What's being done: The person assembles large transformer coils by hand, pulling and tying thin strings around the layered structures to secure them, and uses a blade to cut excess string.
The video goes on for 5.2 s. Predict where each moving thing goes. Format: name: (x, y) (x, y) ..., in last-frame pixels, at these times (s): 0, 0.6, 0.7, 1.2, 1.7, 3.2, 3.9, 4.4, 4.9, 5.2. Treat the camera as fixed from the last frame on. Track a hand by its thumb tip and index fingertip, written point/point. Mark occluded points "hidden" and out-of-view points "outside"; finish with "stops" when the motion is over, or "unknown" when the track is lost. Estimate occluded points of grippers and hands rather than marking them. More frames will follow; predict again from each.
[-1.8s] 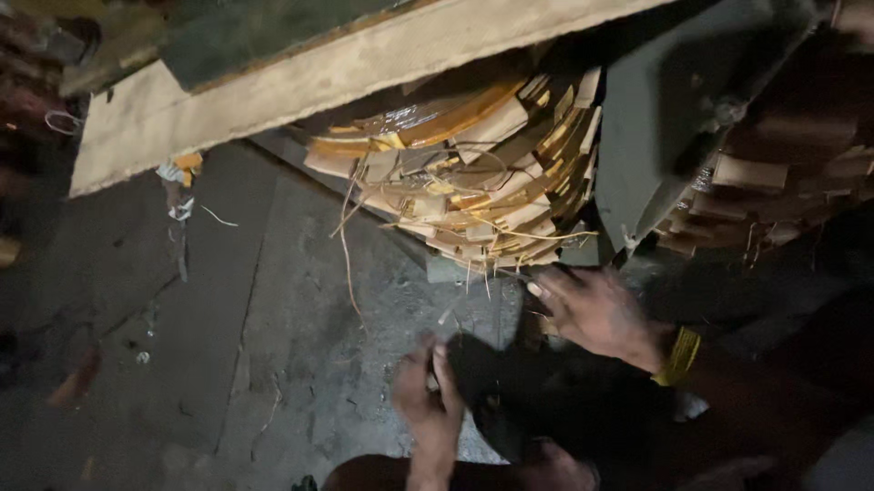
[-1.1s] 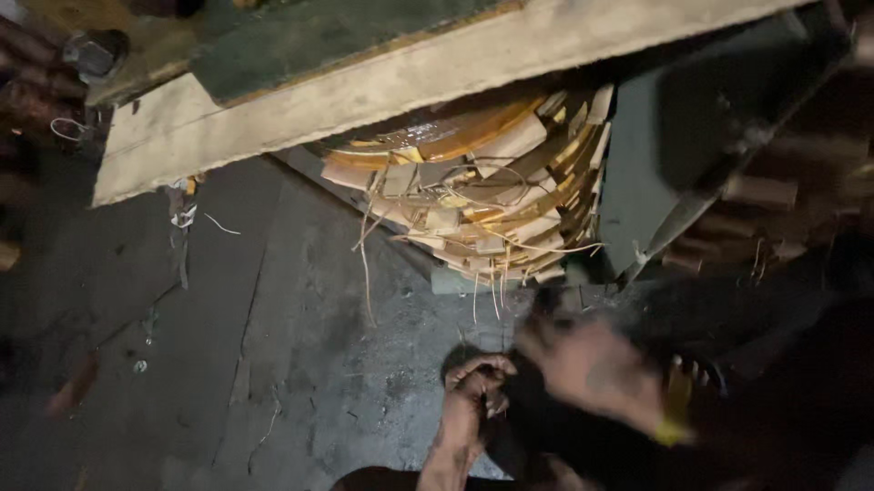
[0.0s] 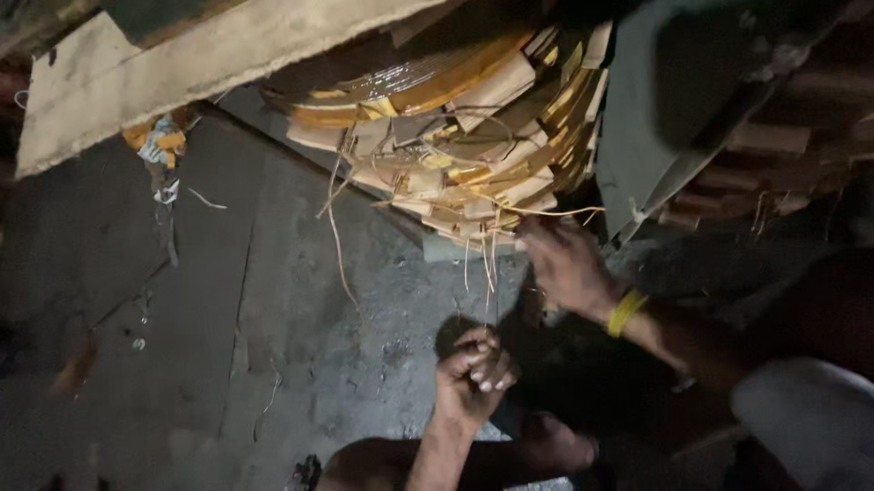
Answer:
thin copper-coloured string: (489, 297) (495, 287) (497, 288) (487, 293) (465, 272) (497, 288) (487, 290) (494, 289) (489, 293) (485, 280)
long metal blade: hidden (526, 237) (525, 237) (521, 239) (530, 267) hidden (492, 338) (491, 333) (490, 328) (489, 325)
left hand: (475, 350)/(485, 349) (481, 349)/(491, 340) (483, 350)/(491, 343) (491, 353)/(494, 350) (449, 319)/(453, 295) (476, 346)/(488, 339) (477, 346)/(486, 340) (482, 359)/(492, 336) (478, 349)/(486, 345) (472, 346)/(483, 344)
right hand: (530, 266)/(521, 259) (535, 278)/(544, 273) (540, 266)/(562, 269) (543, 285)/(532, 263) (560, 289)/(545, 253) (534, 322)/(518, 296) (539, 331)/(515, 297) (532, 287)/(554, 299) (527, 297)/(508, 274) (511, 311)/(503, 304)

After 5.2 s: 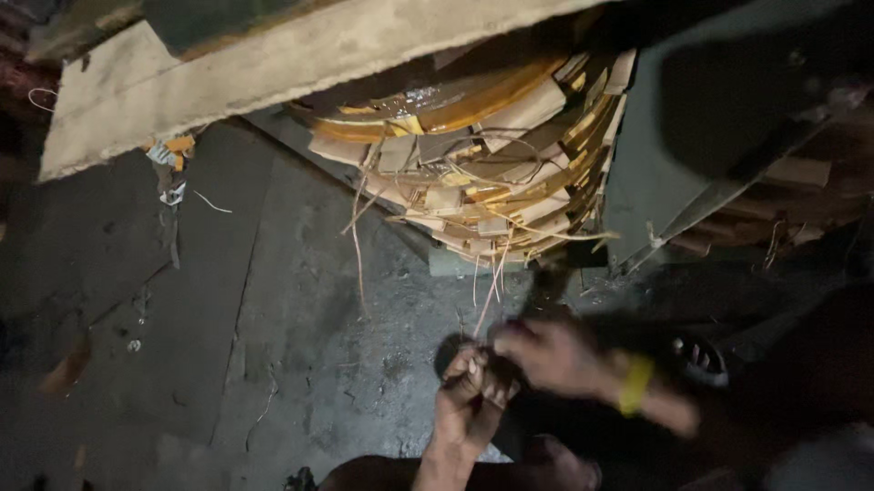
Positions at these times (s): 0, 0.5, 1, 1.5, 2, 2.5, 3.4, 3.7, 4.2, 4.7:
thin copper-coloured string: (489, 299) (494, 306) (475, 305) (501, 296) (500, 295) (510, 299) (497, 302) (494, 304) (487, 296) (498, 290)
long metal blade: (492, 344) hidden hidden hidden hidden hidden (504, 345) (506, 349) (554, 268) (558, 279)
left hand: (475, 366)/(485, 364) (491, 368)/(497, 366) (459, 358)/(463, 354) (494, 355)/(506, 350) (493, 365)/(506, 353) (497, 357)/(504, 350) (487, 365)/(495, 359) (483, 361)/(493, 359) (473, 348)/(474, 343) (500, 358)/(485, 312)
right hand: (514, 330)/(505, 323) (539, 298)/(530, 286) (545, 346)/(526, 318) (547, 338)/(529, 303) (549, 348)/(547, 325) (561, 343)/(544, 318) (531, 319)/(516, 305) (541, 336)/(516, 306) (582, 301)/(562, 276) (579, 323)/(569, 261)

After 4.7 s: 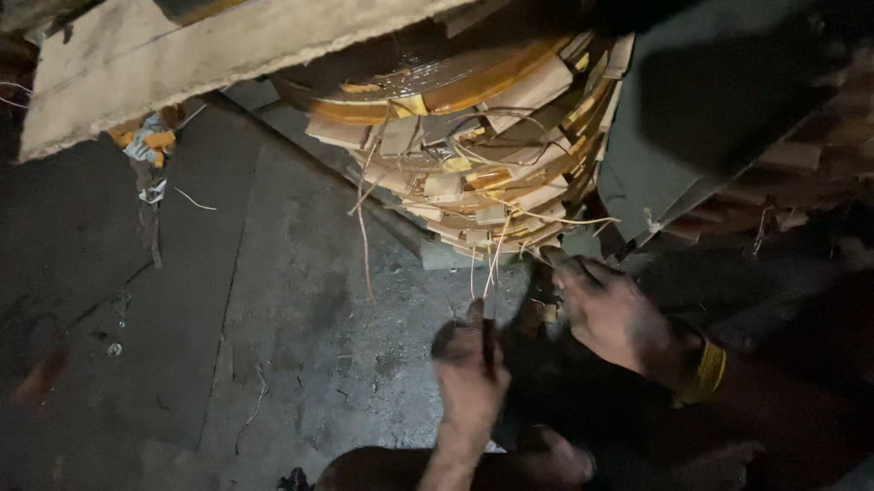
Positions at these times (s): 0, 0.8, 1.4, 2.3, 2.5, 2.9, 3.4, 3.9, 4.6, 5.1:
thin copper-coloured string: (489, 277) (487, 285) (497, 283) (490, 292) (485, 281) (524, 273) (490, 277) (497, 283) (446, 274) (491, 275)
long metal blade: (549, 265) (515, 255) (525, 239) (522, 242) (513, 336) (542, 253) (500, 319) (514, 302) (533, 277) hidden
left hand: (492, 345)/(477, 299) (478, 339)/(484, 337) (485, 340)/(497, 333) (493, 343)/(499, 343) (481, 338)/(485, 335) (504, 308)/(515, 301) (481, 330)/(492, 326) (488, 339)/(500, 333) (447, 306)/(450, 289) (483, 334)/(496, 326)
right hand: (571, 309)/(560, 246) (537, 276)/(512, 239) (538, 297)/(511, 262) (540, 286)/(520, 271) (550, 341)/(518, 314) (559, 283)/(546, 241) (538, 293)/(523, 279) (543, 270)/(525, 244) (565, 313)/(541, 266) (538, 268)/(518, 242)

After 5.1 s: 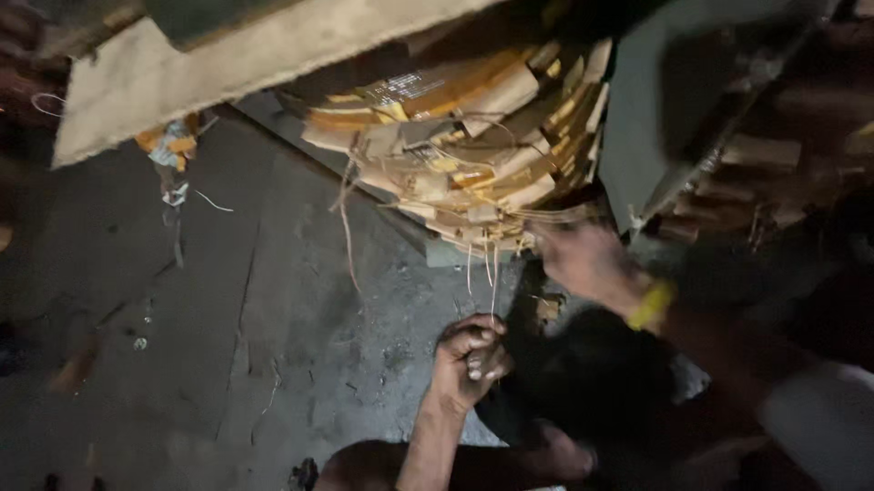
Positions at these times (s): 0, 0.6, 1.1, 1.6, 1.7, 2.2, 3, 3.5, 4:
long metal blade: hidden hidden (509, 348) (530, 245) (529, 250) (523, 279) (513, 326) (519, 259) (591, 304)
left hand: (486, 341)/(499, 334) (491, 345)/(500, 338) (495, 346)/(499, 341) (501, 330)/(512, 325) (485, 332)/(495, 328) (492, 342)/(502, 337) (498, 350)/(511, 350) (493, 361)/(502, 359) (503, 371)/(499, 328)
right hand: (542, 278)/(523, 253) (536, 281)/(522, 269) (544, 342)/(521, 320) (547, 276)/(536, 253) (536, 288)/(525, 268) (540, 311)/(533, 287) (561, 326)/(543, 307) (541, 290)/(516, 273) (556, 287)/(555, 276)

